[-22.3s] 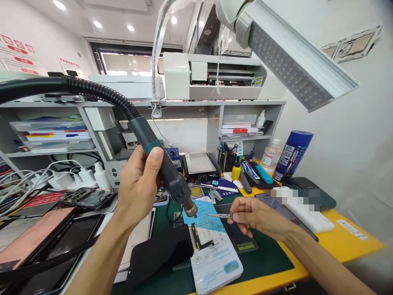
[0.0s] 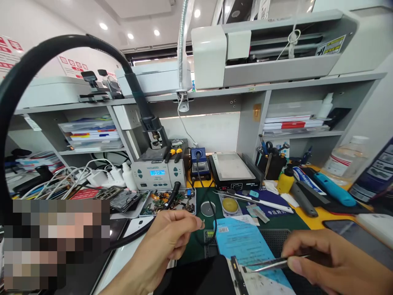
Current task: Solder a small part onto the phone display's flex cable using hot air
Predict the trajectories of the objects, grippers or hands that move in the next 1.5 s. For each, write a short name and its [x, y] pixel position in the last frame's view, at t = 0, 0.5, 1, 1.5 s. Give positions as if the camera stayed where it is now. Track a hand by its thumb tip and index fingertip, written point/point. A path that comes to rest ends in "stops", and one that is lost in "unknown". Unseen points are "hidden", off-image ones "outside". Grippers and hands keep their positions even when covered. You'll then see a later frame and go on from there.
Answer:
metal tweezers: hidden [270, 244] [267, 244] [266, 253]
tiny electronic component: [203, 224] [232, 226] [242, 230] [239, 243]
left hand: [200, 223]/[195, 230] [234, 219]/[232, 236] [240, 219]/[238, 236] [231, 233]/[233, 246]

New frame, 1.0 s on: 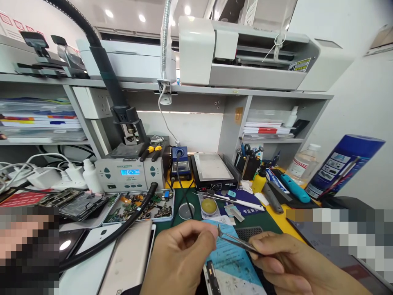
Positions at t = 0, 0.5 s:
metal tweezers: [242, 244] [240, 253]
tiny electronic component: [219, 233] [215, 245]
left hand: [218, 223]/[215, 240] [207, 238]/[209, 252]
right hand: [251, 243]/[270, 260] [251, 250]/[262, 261]

